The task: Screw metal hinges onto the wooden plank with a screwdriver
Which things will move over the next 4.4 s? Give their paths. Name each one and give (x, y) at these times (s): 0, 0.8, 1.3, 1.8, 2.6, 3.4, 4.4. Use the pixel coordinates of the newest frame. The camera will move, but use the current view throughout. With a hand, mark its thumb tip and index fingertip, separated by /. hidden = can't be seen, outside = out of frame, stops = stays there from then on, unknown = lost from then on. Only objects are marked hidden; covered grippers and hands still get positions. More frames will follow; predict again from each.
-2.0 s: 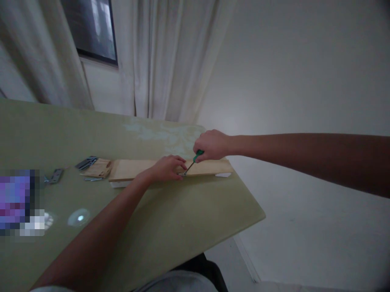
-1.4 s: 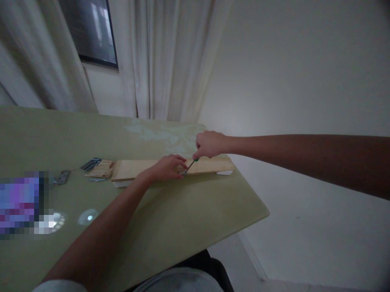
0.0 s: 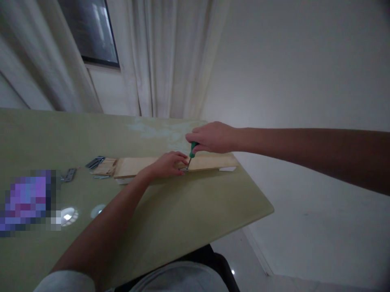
green-handled screwdriver: (192, 154) (191, 153) (193, 148) (198, 144) (189, 146) (193, 143) (197, 146)
right hand: (192, 151)/(193, 145) (186, 147)/(187, 139) (190, 151)/(185, 144) (198, 143)/(195, 134) (182, 146)/(179, 139) (191, 143)/(184, 131) (195, 141)/(190, 134)

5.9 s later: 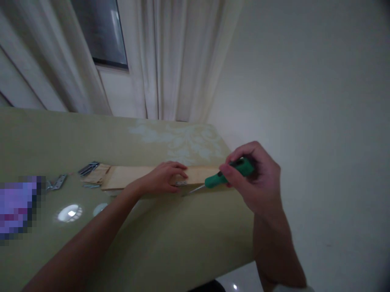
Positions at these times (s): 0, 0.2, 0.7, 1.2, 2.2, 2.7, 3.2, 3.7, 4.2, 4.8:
green-handled screwdriver: (218, 178) (216, 185) (210, 181) (216, 184) (217, 187) (217, 187) (218, 187) (217, 186) (224, 172) (227, 175)
left hand: (177, 190)/(187, 178) (171, 188)/(186, 170) (173, 184)/(184, 167) (176, 186)/(180, 179) (180, 187)/(179, 183) (172, 186)/(185, 182) (179, 191)/(180, 185) (175, 187)/(185, 182) (182, 182)/(182, 181) (174, 186)/(173, 175)
right hand: (220, 167)/(234, 163) (227, 183)/(231, 183) (221, 173)/(219, 173) (227, 175)/(227, 177) (230, 177)/(229, 179) (231, 177)/(230, 179) (231, 177)/(231, 178) (231, 176)/(230, 178) (236, 173)/(227, 174) (236, 170)/(240, 169)

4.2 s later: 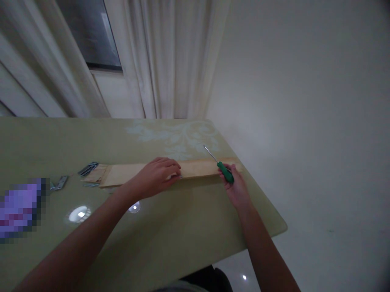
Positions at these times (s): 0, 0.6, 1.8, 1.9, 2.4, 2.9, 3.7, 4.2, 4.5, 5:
green-handled screwdriver: (220, 165) (221, 166) (177, 152) (178, 151) (175, 154) (175, 155) (175, 153) (173, 162) (177, 158) (170, 153)
left hand: (178, 176)/(178, 176) (171, 181)/(170, 171) (163, 191)/(173, 182) (163, 192)/(174, 182) (163, 191)/(173, 181) (163, 191)/(174, 181) (163, 191)/(173, 181) (168, 175)/(170, 171) (177, 169)/(180, 173) (176, 173)/(177, 175)
right hand: (231, 164)/(224, 166) (229, 161)/(235, 160) (170, 143)/(173, 142) (171, 141)/(175, 142) (167, 152)/(169, 149) (165, 151)/(172, 152) (168, 150)/(167, 146) (166, 148)/(167, 148) (168, 147)/(173, 144) (165, 153)/(161, 144)

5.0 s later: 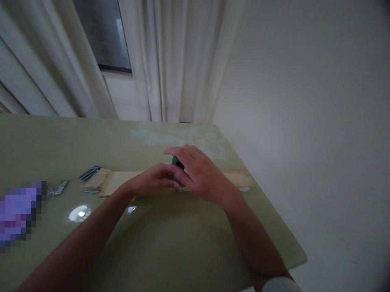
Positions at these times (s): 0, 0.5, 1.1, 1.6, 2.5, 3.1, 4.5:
right hand: (172, 166)/(167, 155) (173, 162)/(175, 152) (171, 166)/(166, 150) (172, 165)/(167, 146) (170, 169)/(166, 155) (176, 158)/(177, 154) (173, 166)/(167, 154)

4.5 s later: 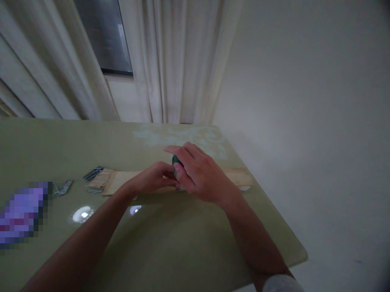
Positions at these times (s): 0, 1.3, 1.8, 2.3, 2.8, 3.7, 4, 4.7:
right hand: (173, 165)/(168, 154) (175, 164)/(172, 157) (173, 166)/(166, 150) (175, 164)/(173, 153) (170, 170)/(170, 155) (170, 164)/(165, 147) (168, 165)/(169, 142) (172, 166)/(172, 142)

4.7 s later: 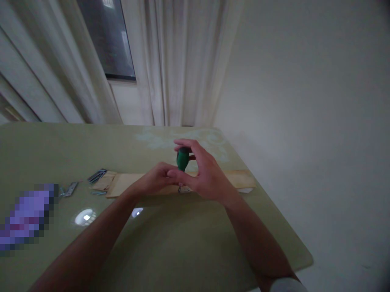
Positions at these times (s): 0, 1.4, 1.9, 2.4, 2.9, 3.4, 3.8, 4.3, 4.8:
green-handled screwdriver: (182, 164) (186, 162) (193, 167) (206, 171) (193, 168) (188, 169) (185, 163) (185, 162) (180, 162)
left hand: (184, 184)/(182, 186) (185, 186)/(185, 184) (184, 187)/(184, 181) (178, 187)/(182, 194) (178, 190)/(181, 194) (184, 182)/(188, 185) (185, 184)/(184, 184) (186, 180)/(180, 183) (186, 182)/(181, 180)
right hand: (175, 168)/(175, 144) (173, 164)/(178, 144) (181, 154)/(186, 141) (188, 153)/(191, 149) (178, 155)/(184, 148) (180, 155)/(178, 147) (177, 162)/(175, 146) (175, 165)/(180, 142) (171, 166)/(178, 144)

